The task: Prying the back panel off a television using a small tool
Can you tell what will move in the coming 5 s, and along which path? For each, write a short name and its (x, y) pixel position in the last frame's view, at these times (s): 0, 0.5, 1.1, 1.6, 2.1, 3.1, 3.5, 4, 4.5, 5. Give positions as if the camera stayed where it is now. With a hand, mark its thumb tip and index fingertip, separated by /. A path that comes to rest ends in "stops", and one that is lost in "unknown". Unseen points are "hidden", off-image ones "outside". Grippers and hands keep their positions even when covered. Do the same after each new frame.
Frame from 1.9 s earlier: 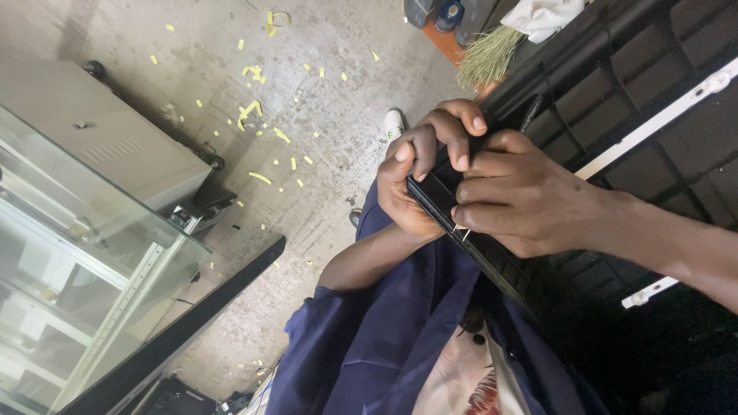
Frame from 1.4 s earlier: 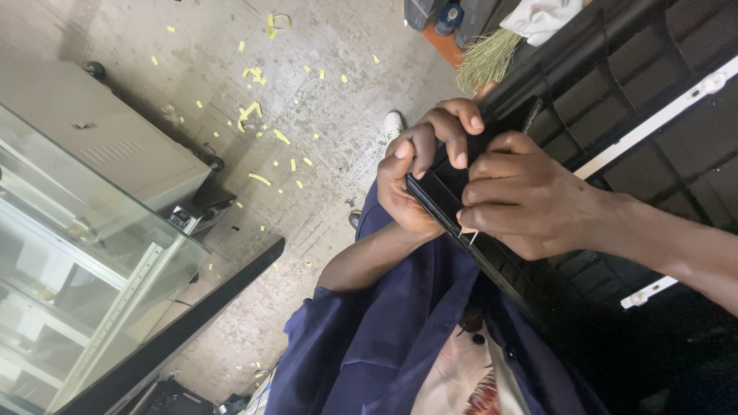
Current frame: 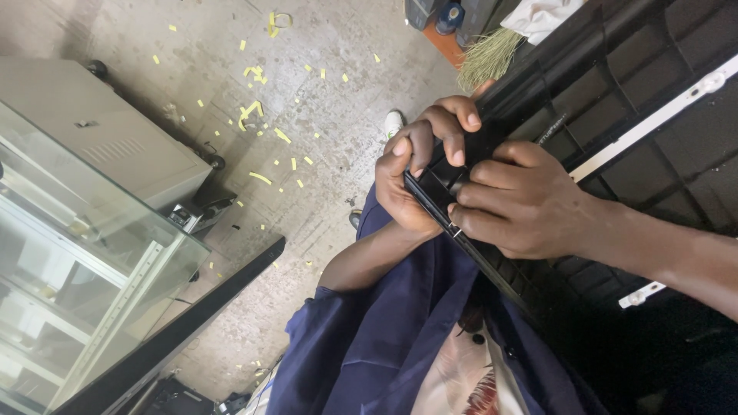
black metal-tipped tweezers: (510, 174) (516, 182) (523, 186) (510, 178) (511, 181) (519, 172) (520, 169) (524, 169) (515, 166) (514, 175)
right hand: (454, 205)/(455, 211) (456, 208)/(461, 214) (455, 210)/(473, 220) (461, 211)/(459, 215) (477, 218)/(462, 224) (451, 194)/(454, 204) (449, 201)/(449, 199) (451, 194)/(455, 201) (455, 205)/(464, 214) (460, 220)/(470, 226)

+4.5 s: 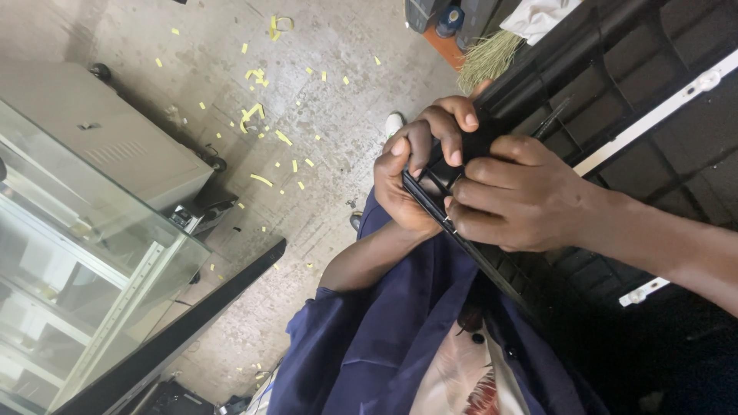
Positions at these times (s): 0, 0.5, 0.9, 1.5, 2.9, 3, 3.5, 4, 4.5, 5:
black ribbed television housing: (643, 169) (645, 172) (649, 173) (645, 178) (648, 183) stops
black metal-tipped tweezers: (510, 164) (509, 172) (521, 211) (494, 240) (484, 242) (482, 241) (497, 237) (492, 240) (485, 238) (481, 235)
right hand: (451, 202)/(460, 211) (456, 217)/(466, 223) (477, 218)/(479, 221) (475, 245)/(488, 243) (477, 247)/(485, 247) (474, 243)/(483, 241) (470, 241)/(478, 240) (473, 245)/(485, 246) (474, 245)/(486, 240) (468, 243)/(476, 236)

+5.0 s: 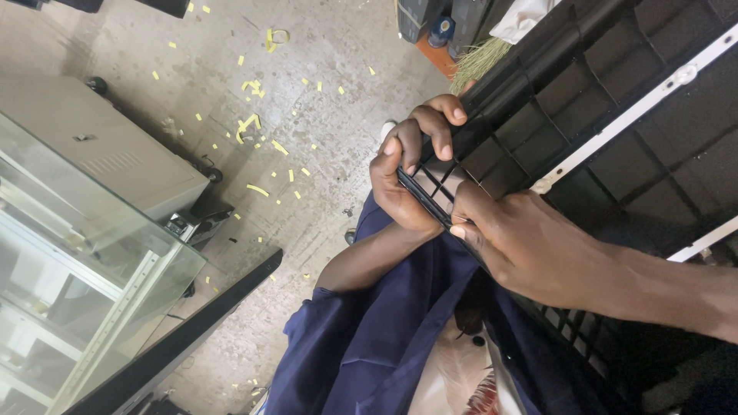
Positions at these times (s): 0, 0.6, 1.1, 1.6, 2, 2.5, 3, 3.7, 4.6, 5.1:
black metal-tipped tweezers: (475, 225) (496, 232) (435, 224) (469, 206) (475, 198) (484, 227) (475, 216) (489, 202) (516, 184) (513, 188)
right hand: (462, 234)/(471, 226) (461, 229)/(459, 220) (460, 237)/(468, 236) (444, 216)/(485, 219) (456, 218)/(462, 230) (444, 238)/(448, 256) (464, 206)/(460, 208) (481, 202)/(460, 202) (488, 195)/(481, 202) (483, 197)/(480, 205)

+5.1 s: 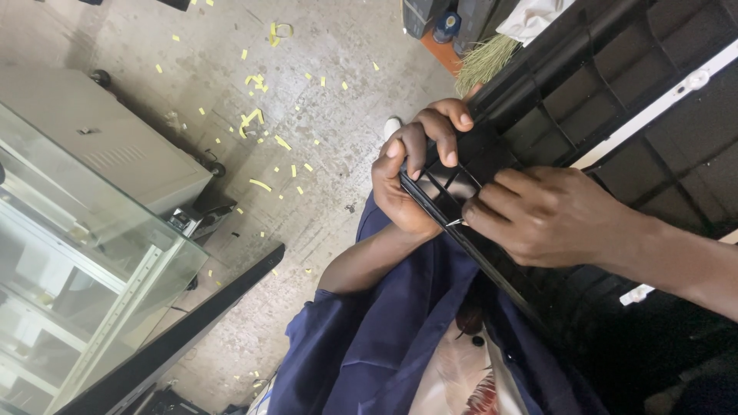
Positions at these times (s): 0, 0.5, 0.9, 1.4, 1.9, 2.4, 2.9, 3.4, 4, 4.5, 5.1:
black metal-tipped tweezers: (519, 198) (518, 191) (518, 192) (516, 194) (516, 193) (514, 189) (517, 191) (515, 195) (514, 195) (499, 196) (491, 211)
right hand: (488, 206)/(485, 214) (489, 205)/(484, 212) (495, 205)/(484, 213) (480, 207)/(486, 220) (469, 215)/(482, 209) (491, 198)/(480, 207) (494, 209)/(484, 215) (482, 207)/(481, 213) (470, 210)/(487, 213) (468, 223)/(469, 190) (455, 219)/(474, 226)

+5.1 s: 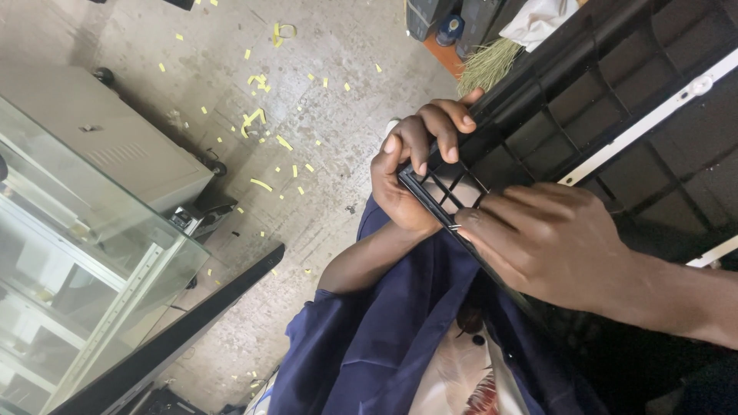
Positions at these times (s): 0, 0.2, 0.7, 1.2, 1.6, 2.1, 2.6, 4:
black metal-tipped tweezers: (496, 213) (496, 213) (513, 213) (507, 221) (471, 229) (474, 229) (493, 226) (507, 230)
left hand: (396, 140)/(424, 176) (397, 141)/(423, 176) (396, 140)/(422, 176) (395, 142)/(422, 177) (396, 144)/(419, 177) (400, 143)/(421, 175) (397, 143)/(420, 178) (453, 244)/(459, 229)
right hand: (460, 221)/(479, 228) (464, 221)/(469, 226) (469, 217)/(473, 227) (476, 219)/(473, 228) (472, 216)/(464, 227) (465, 222)/(476, 236) (464, 226)/(462, 225) (471, 233)/(470, 234)

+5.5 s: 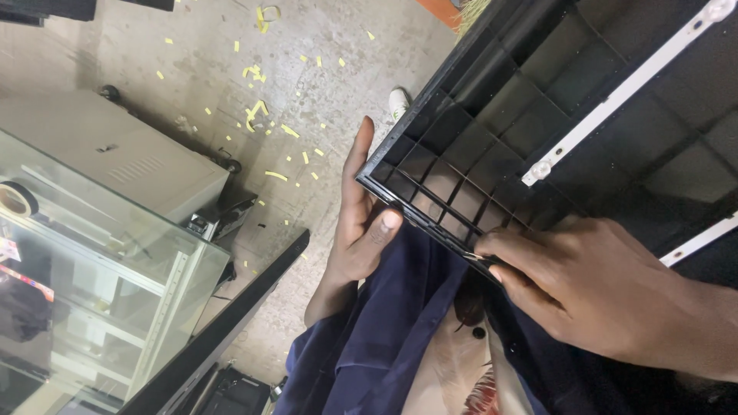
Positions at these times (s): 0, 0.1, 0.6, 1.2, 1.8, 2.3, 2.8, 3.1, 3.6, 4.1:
right hand: (492, 274)/(479, 257) (495, 275)/(483, 261) (483, 267)/(493, 273) (490, 279)/(503, 289) (483, 271)/(495, 270) (490, 273)/(499, 275) (482, 273)/(490, 270) stops

